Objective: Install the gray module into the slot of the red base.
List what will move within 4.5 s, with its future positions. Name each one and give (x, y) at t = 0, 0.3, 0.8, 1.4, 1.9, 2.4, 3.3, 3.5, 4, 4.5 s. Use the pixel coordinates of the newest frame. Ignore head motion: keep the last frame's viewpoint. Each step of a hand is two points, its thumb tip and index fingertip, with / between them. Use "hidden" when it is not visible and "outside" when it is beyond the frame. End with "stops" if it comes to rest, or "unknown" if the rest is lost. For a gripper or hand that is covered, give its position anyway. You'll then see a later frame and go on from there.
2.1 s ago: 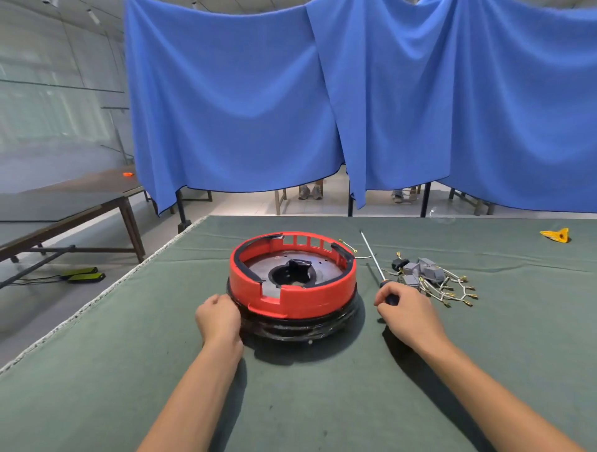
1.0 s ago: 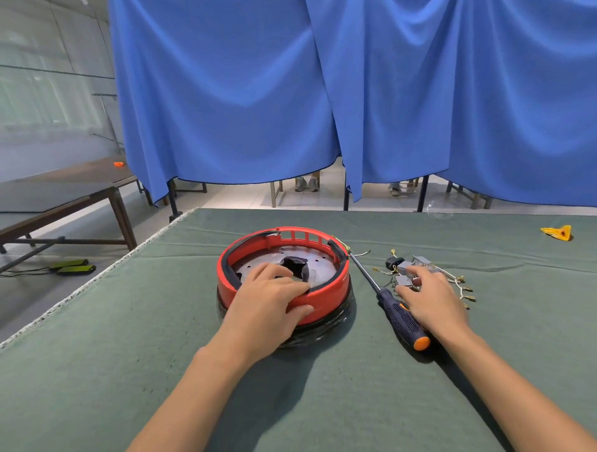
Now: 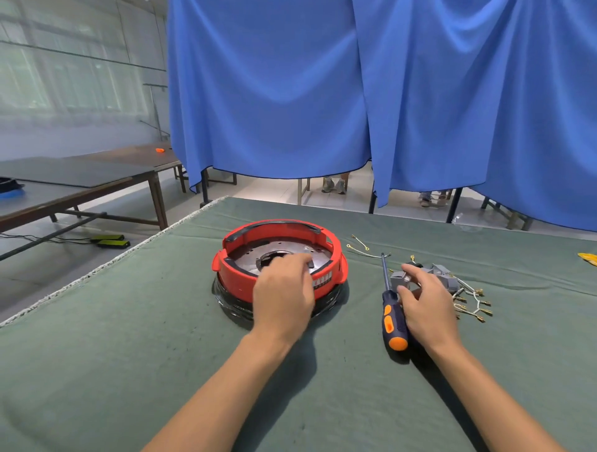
round red and black base: (280, 268) (292, 269) (308, 270) (305, 267) (304, 268) (302, 270) (305, 273) (306, 272) (305, 272) (303, 278)
gray square module: (401, 281) (390, 280) (377, 280) (354, 286) (356, 290) (341, 279) (348, 294) (350, 290) (347, 291) (352, 293)
left hand: (307, 269)/(310, 263) (336, 274)/(328, 256) (337, 283)/(331, 276) (333, 286)/(331, 268) (322, 285)/(329, 265) (336, 285)/(340, 262) (311, 277)/(315, 275) (314, 265)/(321, 264) (312, 262)/(317, 261) (307, 277)/(312, 286)
right hand: (400, 287)/(400, 266) (387, 283)/(387, 266) (378, 281)/(374, 264) (346, 288)/(353, 269) (362, 297)/(357, 279) (346, 281)/(362, 260) (341, 293)/(348, 276) (347, 290)/(354, 269) (341, 289)/(352, 271) (347, 288)/(359, 277)

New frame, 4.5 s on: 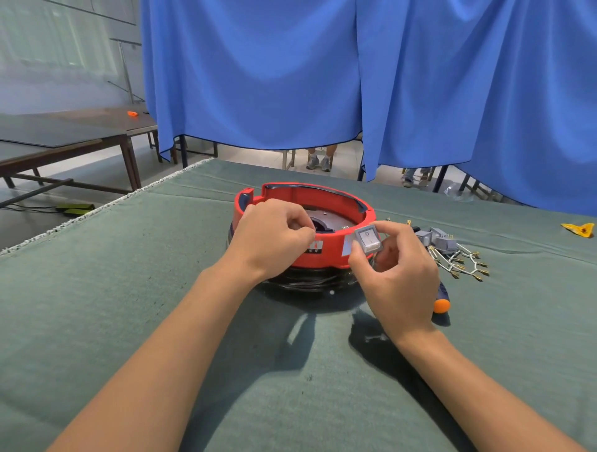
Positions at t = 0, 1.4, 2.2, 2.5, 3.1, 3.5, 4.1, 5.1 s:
round red and black base: (303, 235) (296, 239) (292, 232) (288, 230) (292, 231) (292, 232) (300, 232) (326, 215)
gray square module: (368, 240) (336, 260) (317, 257) (313, 255) (315, 252) (315, 253) (318, 246) (345, 236)
left hand: (314, 227)/(318, 237) (334, 234)/(325, 244) (326, 246)/(319, 242) (316, 242)/(319, 238) (314, 257)/(315, 239) (310, 262)/(313, 239) (331, 242)/(327, 228) (358, 227)/(350, 226)
right hand: (357, 239)/(370, 228) (319, 265)/(350, 264) (320, 243)/(319, 234) (317, 240)/(318, 230) (323, 254)/(322, 232) (322, 259)/(320, 233) (330, 250)/(323, 231) (417, 238)/(421, 237)

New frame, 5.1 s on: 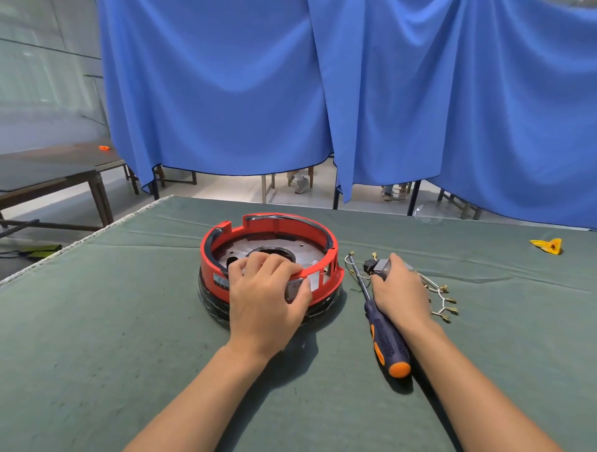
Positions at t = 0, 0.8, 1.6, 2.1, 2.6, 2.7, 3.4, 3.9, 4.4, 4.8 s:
gray square module: (382, 267) (388, 262) (354, 286) (304, 296) (303, 295) (310, 292) (309, 289) (312, 288) (309, 290) (304, 299)
left hand: (306, 278)/(300, 276) (305, 285)/(299, 284) (285, 295)/(297, 279) (283, 297)/(298, 278) (280, 291)/(294, 275) (281, 290)/(294, 275) (281, 290)/(296, 278) (283, 293)/(296, 278) (313, 280)/(299, 279) (307, 280)/(308, 275)
right hand: (380, 276)/(385, 274) (378, 257)/(393, 258) (344, 295)/(348, 274) (302, 311)/(294, 277) (299, 306)/(295, 273) (309, 304)/(303, 270) (300, 300)/(312, 280) (304, 300)/(320, 285) (317, 286)/(318, 280) (311, 281)/(301, 273)

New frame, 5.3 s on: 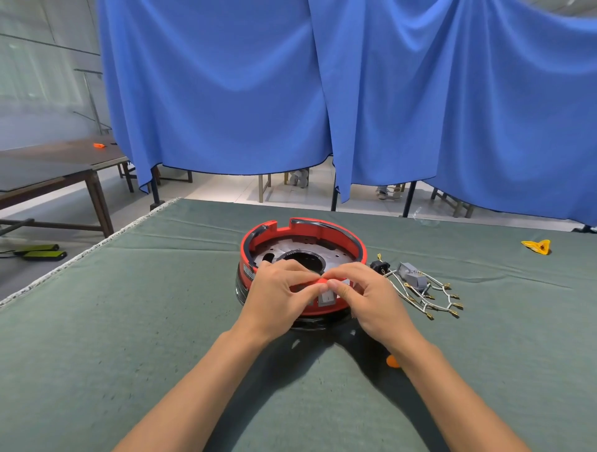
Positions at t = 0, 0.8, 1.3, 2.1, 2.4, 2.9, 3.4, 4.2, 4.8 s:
gray square module: (326, 296) (326, 293) (335, 285) hidden hidden hidden hidden hidden (326, 293)
gray square module: (407, 271) (407, 271) (407, 271) (411, 272) (417, 260) (401, 271) (386, 278) (347, 276) (356, 285)
left hand: (329, 281)/(329, 274) (323, 298)/(325, 275) (332, 283)/(326, 285) (332, 282)/(328, 283) (333, 286)/(329, 285) (333, 287)/(328, 285) (332, 288)/(327, 285) (341, 288)/(330, 266) (334, 301)/(333, 277)
right hand: (329, 279)/(320, 277) (337, 295)/(323, 273) (388, 269)/(384, 255) (411, 273)/(414, 259) (419, 265)/(417, 248) (407, 269)/(408, 263) (390, 274)/(380, 267) (344, 265)/(348, 274) (344, 290)/(355, 280)

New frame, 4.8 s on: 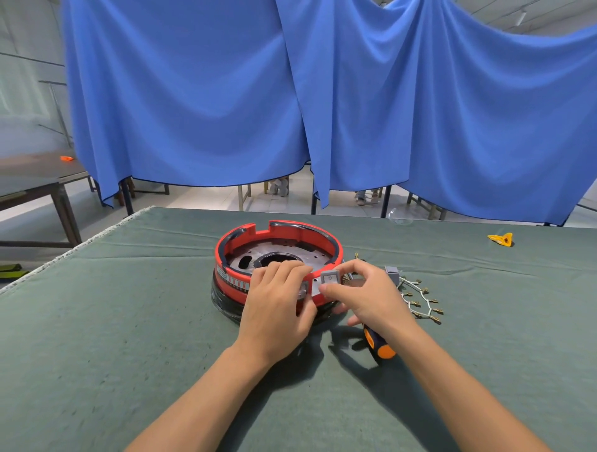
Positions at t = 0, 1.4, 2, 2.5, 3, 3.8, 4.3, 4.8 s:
gray square module: (302, 290) (296, 293) (294, 292) (293, 292) (289, 292) (291, 294) hidden hidden
gray square module: (330, 279) (319, 291) (316, 292) (315, 296) (312, 294) (311, 292) (319, 289) (315, 287)
left hand: (309, 297)/(308, 274) (306, 285)/(305, 280) (304, 287)/(303, 279) (314, 284)/(304, 280) (310, 283)/(306, 277) (312, 299)/(310, 275) (314, 288)/(314, 279) (311, 285)/(314, 275)
right hand: (319, 285)/(329, 275) (315, 296)/(322, 281) (324, 288)/(316, 285) (317, 284)/(312, 267) (314, 281)/(314, 273) (321, 290)/(314, 271) (356, 256)/(351, 244) (390, 277)/(385, 262)

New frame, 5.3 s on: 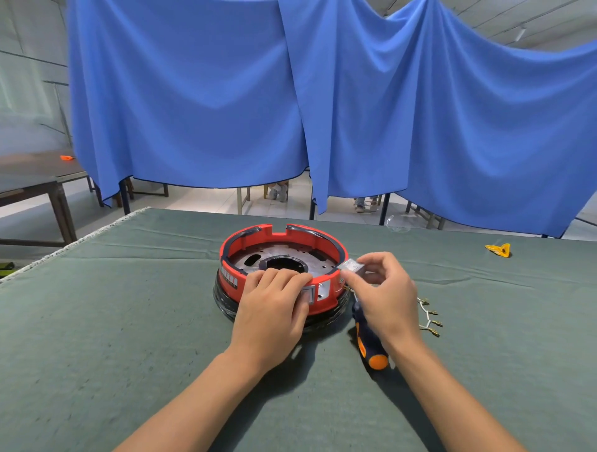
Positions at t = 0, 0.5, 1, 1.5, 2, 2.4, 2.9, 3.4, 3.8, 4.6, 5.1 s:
gray square module: (308, 294) (307, 294) (306, 295) (306, 295) (305, 296) (305, 296) (304, 296) (302, 295) (298, 294) (284, 303) (282, 302)
gray square module: (352, 269) (347, 279) (357, 274) (327, 292) (308, 285) (332, 298) (324, 296) (322, 295) (320, 292) (308, 306) (306, 305)
left hand: (305, 294)/(307, 282) (305, 295)/(307, 281) (304, 294)/(307, 281) (322, 305)/(320, 272) (307, 290)/(304, 279) (293, 316)/(302, 277) (300, 314)/(301, 283) (298, 310)/(299, 282) (293, 309)/(295, 281) (306, 291)/(286, 291) (304, 290)/(286, 292)
right hand: (341, 270)/(356, 264) (338, 279)/(340, 266) (349, 281)/(345, 264) (322, 272)/(325, 277) (312, 297)/(301, 279) (325, 288)/(335, 293) (310, 292)/(330, 290) (311, 287)/(327, 285) (316, 296)/(323, 284) (313, 292)/(307, 276) (310, 287)/(310, 282)

